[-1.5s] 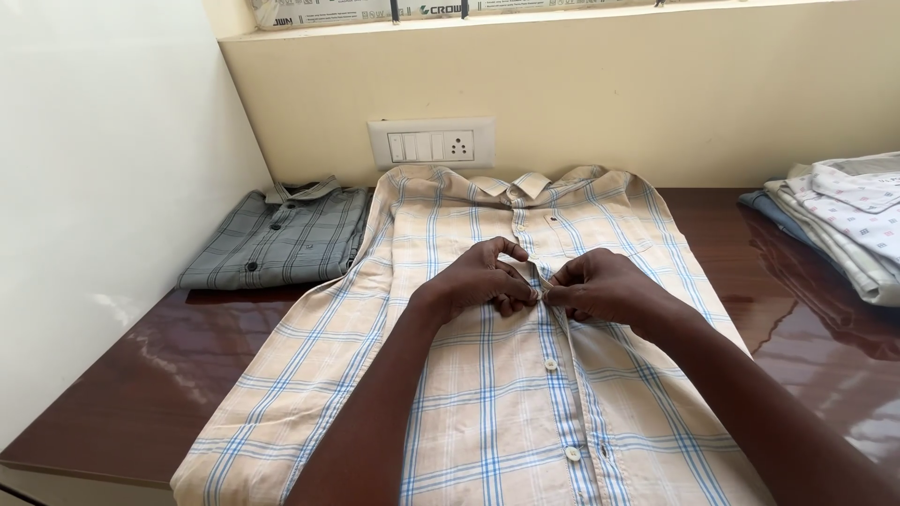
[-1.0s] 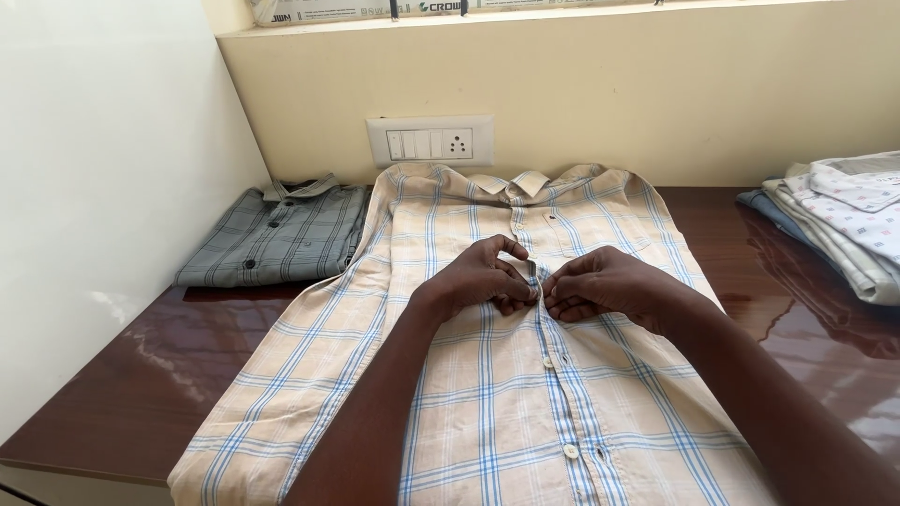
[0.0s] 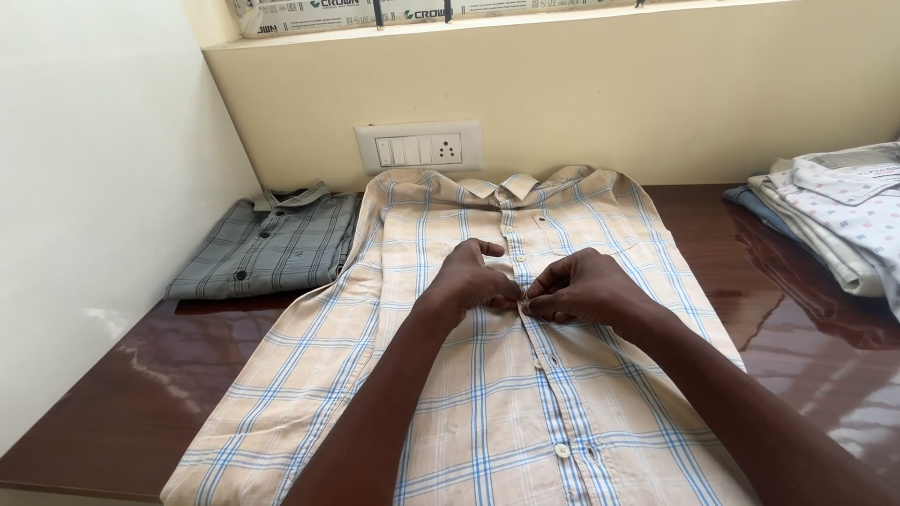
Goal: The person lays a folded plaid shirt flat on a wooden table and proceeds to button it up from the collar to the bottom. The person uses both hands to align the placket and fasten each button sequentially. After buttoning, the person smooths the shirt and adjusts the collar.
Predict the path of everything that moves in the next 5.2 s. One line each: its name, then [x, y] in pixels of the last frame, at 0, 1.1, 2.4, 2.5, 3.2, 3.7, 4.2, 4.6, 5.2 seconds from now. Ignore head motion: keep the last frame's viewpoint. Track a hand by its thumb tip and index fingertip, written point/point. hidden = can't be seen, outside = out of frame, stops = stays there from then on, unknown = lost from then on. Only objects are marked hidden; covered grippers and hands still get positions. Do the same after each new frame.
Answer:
beige and blue plaid shirt: [499, 344] [500, 340] [508, 341] [510, 342] [512, 338] [517, 339] [512, 344] stops
left hand: [517, 295]/[498, 254] [527, 369]/[523, 340] [522, 300]/[522, 293] [527, 291]/[522, 291] [530, 288]/[525, 287] [532, 283]/[530, 286] [529, 283]/[530, 287] [540, 278]/[514, 258] [525, 288]/[492, 257]
right hand: [529, 309]/[532, 303] [528, 377]/[555, 366] [520, 324]/[546, 306] [524, 316]/[551, 299] [544, 277]/[554, 296] [541, 289]/[548, 287] [546, 283]/[538, 284] [538, 301]/[541, 289] [535, 300]/[536, 291]

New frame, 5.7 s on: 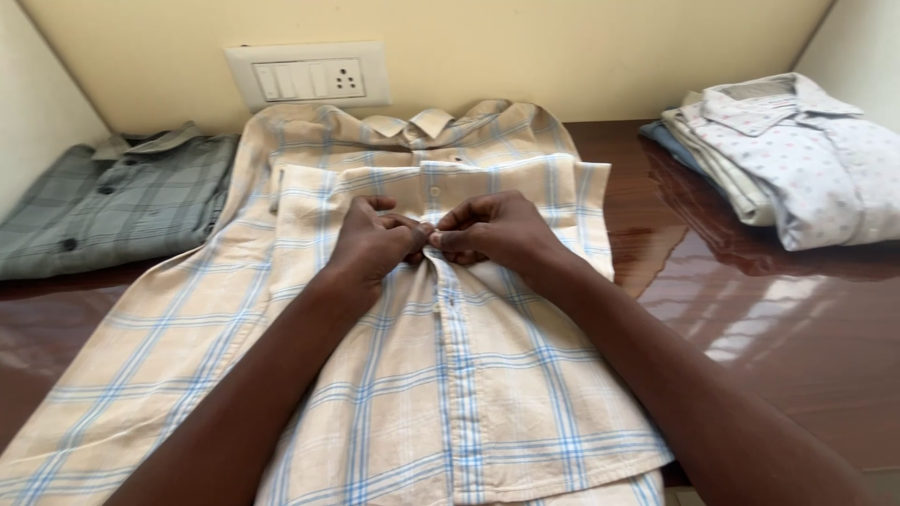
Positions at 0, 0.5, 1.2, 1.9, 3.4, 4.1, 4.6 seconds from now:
left hand: [429, 228]/[395, 205] [429, 226]/[417, 206] [418, 306]/[431, 298] [461, 330]/[454, 314] [456, 257]/[433, 232] [454, 267]/[430, 228] [431, 255]/[398, 191]
right hand: [440, 237]/[442, 231] [443, 234]/[439, 230] [439, 318]/[480, 316] [482, 278]/[497, 295] [468, 292]/[471, 280] [471, 278]/[464, 269] [479, 261]/[481, 191]

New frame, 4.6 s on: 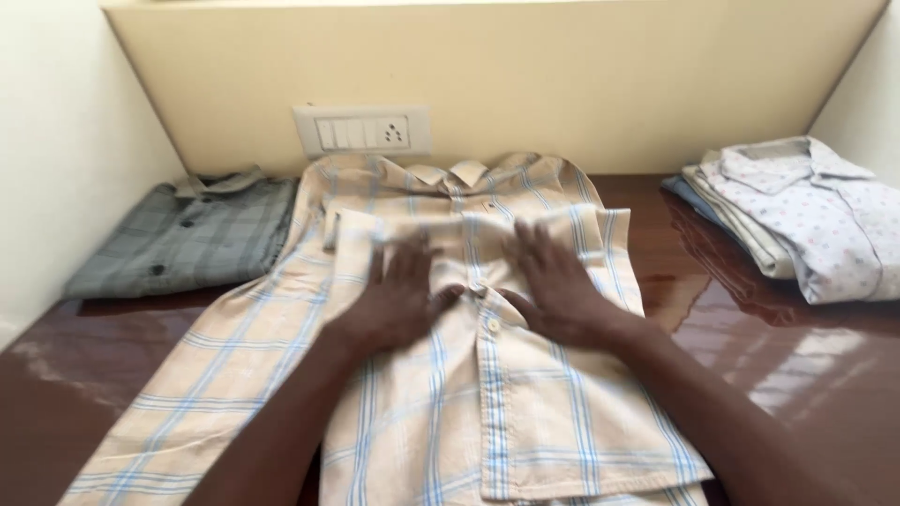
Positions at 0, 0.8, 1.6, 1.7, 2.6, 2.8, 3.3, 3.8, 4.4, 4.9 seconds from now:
beige and blue plaid shirt: [464, 335] [473, 303] [489, 294] [490, 298] [475, 312] [478, 315] [474, 339] [479, 360] [478, 348] [475, 353]
left hand: [461, 293]/[433, 235] [382, 199]/[370, 184] [360, 183]/[336, 165] [383, 198]/[355, 159] [460, 229]/[437, 189] [450, 219]/[435, 197] [468, 251]/[438, 219] [456, 270]/[413, 244] [459, 267]/[421, 236] [460, 256]/[426, 228]
right hand: [506, 300]/[508, 236] [554, 184]/[551, 168] [584, 175]/[597, 171] [562, 168]/[573, 155] [507, 215]/[514, 187] [503, 208]/[513, 185] [476, 264]/[500, 218] [527, 276]/[546, 245] [499, 293]/[515, 250] [507, 289]/[516, 253]

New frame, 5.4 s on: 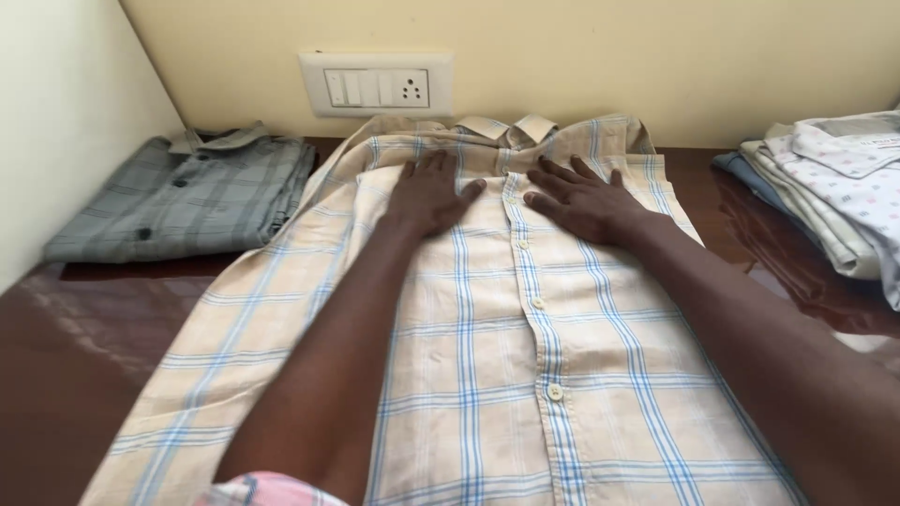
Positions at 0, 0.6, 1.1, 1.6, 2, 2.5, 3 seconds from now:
beige and blue plaid shirt: [503, 312] [499, 336] [509, 278] [497, 258] [499, 247] [491, 255] [493, 252]
left hand: [483, 185]/[452, 154] [472, 306]/[433, 253] [474, 149]/[464, 128] [564, 141]/[536, 118] [542, 150]/[525, 142] [567, 145]/[524, 139] [561, 91]/[543, 92]
right hand: [526, 202]/[531, 169] [583, 316]/[598, 260] [639, 174]/[654, 183] [605, 201]/[619, 188] [629, 148]/[627, 135] [616, 219]/[637, 213] [618, 273]/[648, 290]

